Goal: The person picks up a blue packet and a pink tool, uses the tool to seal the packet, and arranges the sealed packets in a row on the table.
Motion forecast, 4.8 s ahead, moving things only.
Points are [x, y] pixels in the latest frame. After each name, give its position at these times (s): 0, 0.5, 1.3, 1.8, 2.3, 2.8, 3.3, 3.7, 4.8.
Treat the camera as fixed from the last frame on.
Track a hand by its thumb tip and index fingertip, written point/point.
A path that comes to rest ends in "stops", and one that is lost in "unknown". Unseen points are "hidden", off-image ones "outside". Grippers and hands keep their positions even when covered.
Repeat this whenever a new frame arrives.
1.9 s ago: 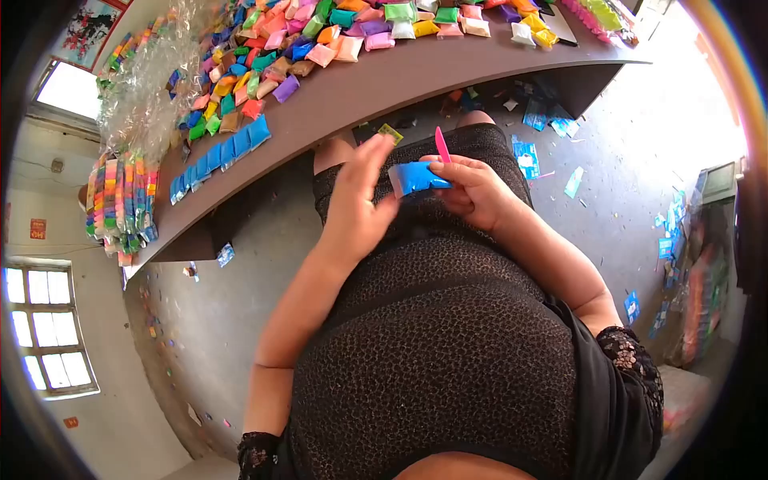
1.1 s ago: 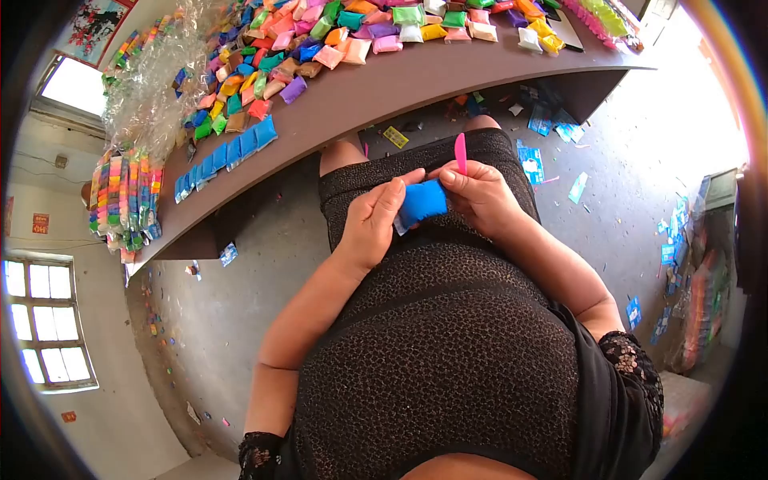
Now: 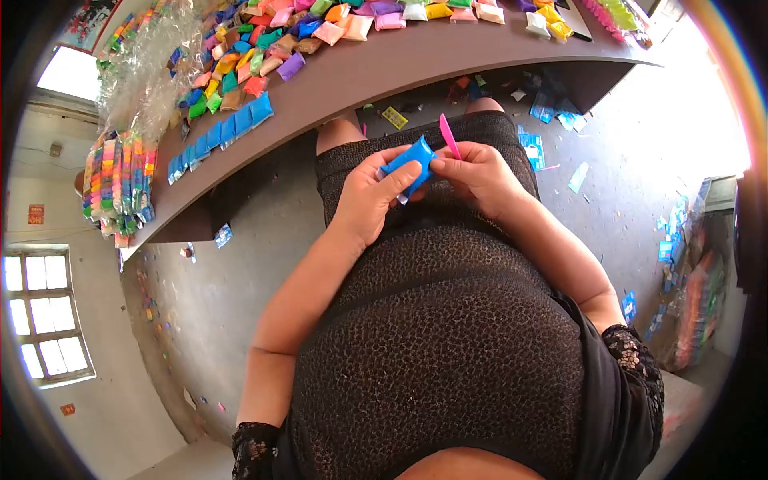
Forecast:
pink plastic tool: [449, 137] [449, 86] [339, 36] [350, 18] stops
blue clay packet: [408, 167] [360, 81] [345, 69] [348, 74] [341, 70] [338, 75] [338, 75] [338, 75] [344, 71]
left hand: [412, 164]/[413, 154] [368, 96]/[347, 64] [370, 83]/[337, 52] [372, 84]/[338, 56] [376, 84]/[346, 57] [339, 93]/[335, 75] [362, 105]/[345, 77] [371, 111]/[350, 78] [366, 78]/[335, 50]
right hand: [433, 159]/[428, 164] [443, 98]/[434, 108] [345, 39]/[346, 37] [350, 24]/[350, 23] [350, 24]/[358, 26] [349, 24]/[362, 26] [348, 23]/[355, 26] stops

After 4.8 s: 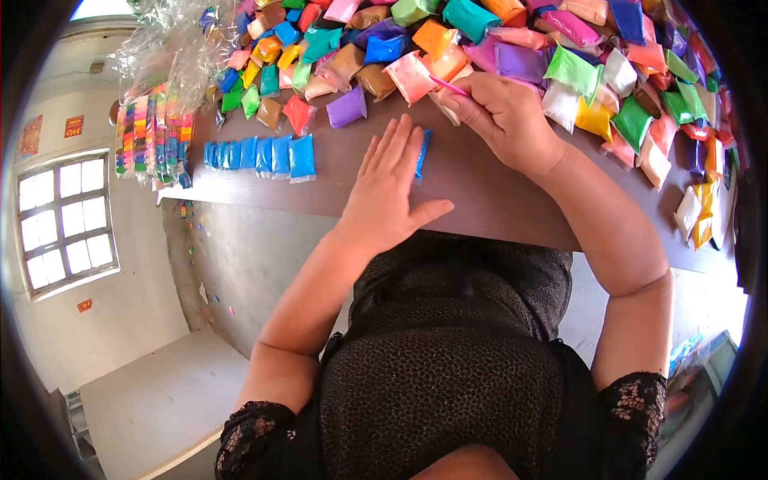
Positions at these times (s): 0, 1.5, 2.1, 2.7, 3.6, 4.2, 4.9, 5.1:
pink plastic tool: [449, 86] [455, 86] [444, 139] [430, 133] [426, 134] [421, 134] [420, 138] [426, 133]
blue clay packet: [419, 154] [335, 157] [320, 156] stops
left hand: [442, 197]/[412, 126] [357, 167]/[289, 138] [300, 203]/[264, 172] [214, 170]/[213, 153] [233, 176]/[245, 157] [316, 193]/[302, 156] [388, 241]/[386, 200] [376, 217]/[361, 176]
right hand: [450, 103]/[455, 97] [449, 99]/[457, 101] [439, 136]/[439, 130] [428, 136]/[429, 131] [427, 135]/[428, 131] [427, 141]/[432, 133] [430, 148]/[440, 139] [433, 142]/[440, 134]

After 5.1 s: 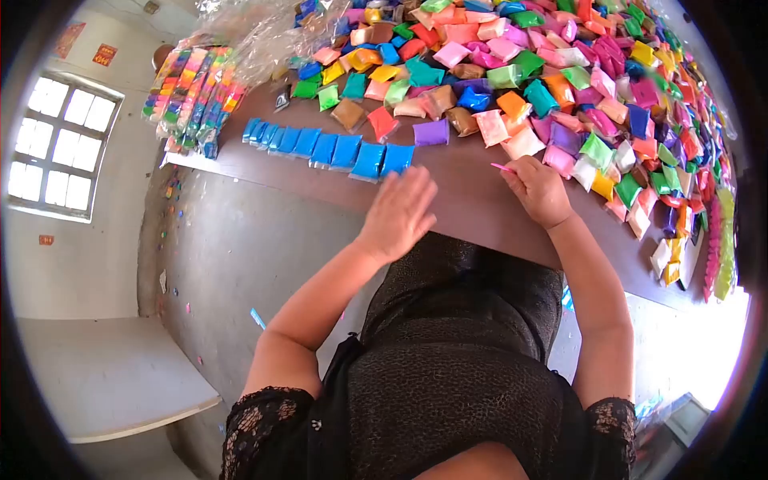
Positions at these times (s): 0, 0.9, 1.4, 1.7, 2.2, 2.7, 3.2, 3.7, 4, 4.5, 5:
pink plastic tool: [502, 168] [498, 171] [505, 178] [510, 182] [543, 141] [535, 159] [524, 160] [521, 158] [520, 158] [527, 157] [528, 212]
blue clay packet: [389, 54] [389, 54] [389, 54] [389, 54] [389, 54] [389, 54] [389, 54] [411, 62] [428, 68] [465, 84] [496, 205]
left hand: [434, 227]/[438, 188] [412, 196]/[398, 151] [612, 172]/[638, 144] [620, 285]/[638, 278] [492, 227]/[497, 192] [497, 229]/[499, 191] [439, 106]/[431, 96] [404, 44]/[390, 40] [398, 43]/[390, 40] [466, 62]/[467, 66] [501, 218]/[491, 163]
right hand: [506, 176]/[511, 172] [509, 181]/[507, 177] [546, 173]/[542, 155] [521, 195]/[512, 181] [543, 155]/[535, 145] [535, 167]/[527, 159] [524, 162]/[528, 159] [522, 162]/[527, 159] [523, 162]/[531, 162] [527, 162]/[533, 159] [515, 222]/[520, 205]

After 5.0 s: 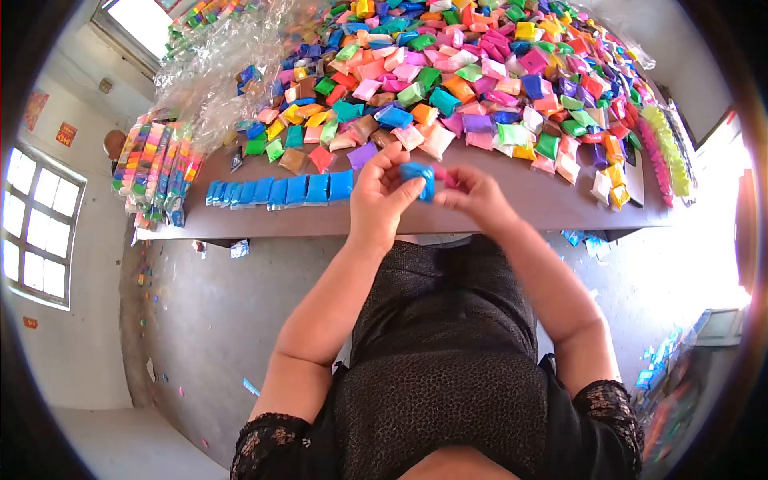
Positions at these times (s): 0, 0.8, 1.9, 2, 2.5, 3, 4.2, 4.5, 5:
pink plastic tool: [446, 179] [445, 309] [453, 316] [456, 313] [460, 311] [468, 327] [470, 320] [493, 296] [485, 325]
blue clay packet: [416, 180] [404, 306] [422, 315] [419, 313] [425, 308] [427, 332] [439, 344] [430, 327] [429, 334]
left hand: [421, 185]/[401, 148] [409, 336]/[413, 301] [394, 309]/[425, 305] [404, 319]/[430, 314] [428, 341]/[435, 319] [431, 344]/[436, 323] [446, 365]/[447, 344] [438, 355]/[439, 334] [431, 354]/[438, 334]
right hand: [436, 188]/[439, 178] [427, 328]/[431, 316] [443, 327]/[438, 328] [443, 325]/[441, 328] [448, 325]/[446, 327] [446, 342]/[443, 326] [448, 338]/[451, 332] [476, 308]/[463, 305] [449, 342]/[452, 333]

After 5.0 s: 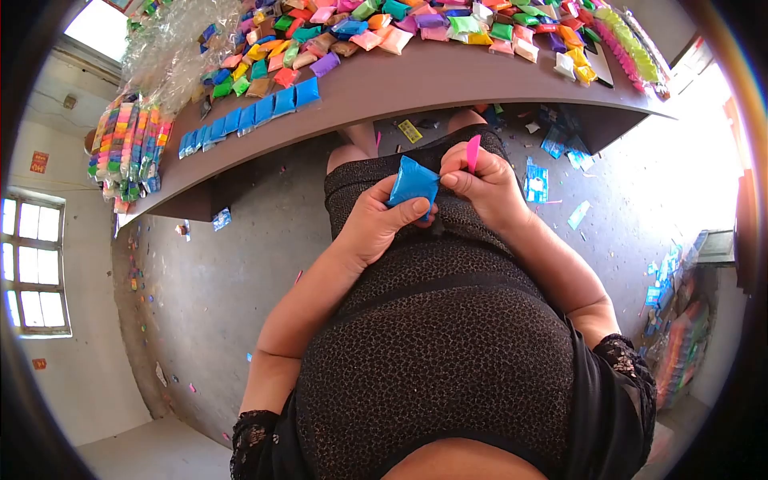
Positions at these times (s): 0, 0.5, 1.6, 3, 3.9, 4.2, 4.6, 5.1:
pink plastic tool: [473, 154] [458, 143] [443, 156] [440, 86] [432, 83] [449, 103] [486, 95] [472, 88]
blue clay packet: [414, 186] [410, 181] [426, 196] [411, 77] [408, 90] [418, 89] [455, 83] [453, 88]
left hand: [421, 203]/[424, 184] [424, 199]/[418, 179] [387, 175]/[396, 177] [411, 102]/[409, 82] [417, 115]/[411, 88] [421, 106]/[425, 83] [454, 101]/[460, 84] [454, 105]/[455, 90]
right hand: [438, 182]/[439, 171] [437, 165]/[430, 162] [431, 191]/[423, 178] [449, 94]/[447, 89] [442, 91]/[446, 88] [460, 111]/[463, 108] [492, 107]/[494, 99] [480, 100]/[484, 88]

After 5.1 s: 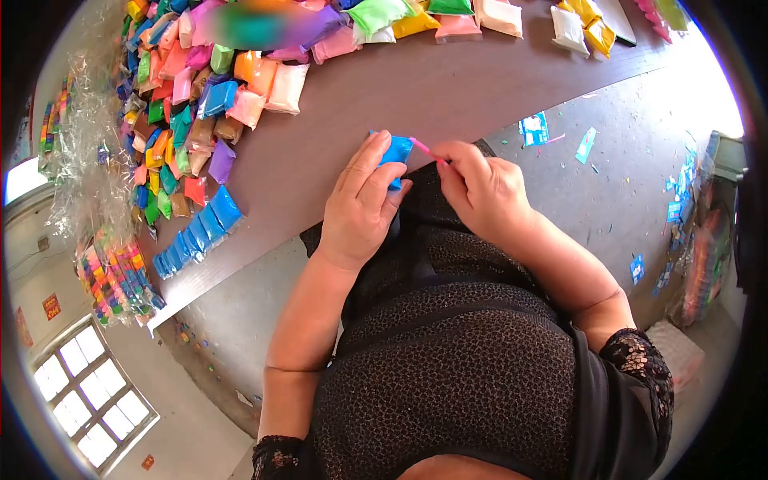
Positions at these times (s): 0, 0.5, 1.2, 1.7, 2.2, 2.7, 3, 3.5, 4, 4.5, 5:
pink plastic tool: [426, 150] [420, 158] [377, 189] [365, 224] [359, 233] [381, 184] [377, 186] [359, 152] [386, 60] [384, 67] [380, 71]
blue clay packet: [395, 156] [394, 162] [361, 210] [358, 228] [359, 231] [355, 237] [348, 236] [312, 196] [281, 168] [281, 168] [292, 162]
left hand: [405, 184]/[399, 167] [404, 187]/[396, 172] [328, 216]/[333, 199] [367, 236]/[340, 198] [366, 244]/[345, 203] [340, 242]/[349, 217] [306, 225]/[337, 209] [291, 211]/[299, 167] [332, 200]/[264, 153] [328, 189]/[290, 147] [338, 169]/[293, 139]
right hand: [443, 166]/[444, 148] [434, 175]/[435, 160] [410, 200]/[406, 184] [395, 230]/[387, 222] [388, 244]/[379, 230] [372, 219]/[365, 203] [371, 209]/[374, 207] [360, 177]/[361, 191] [384, 80]/[389, 73] [383, 83]/[385, 75] [381, 85]/[384, 78]

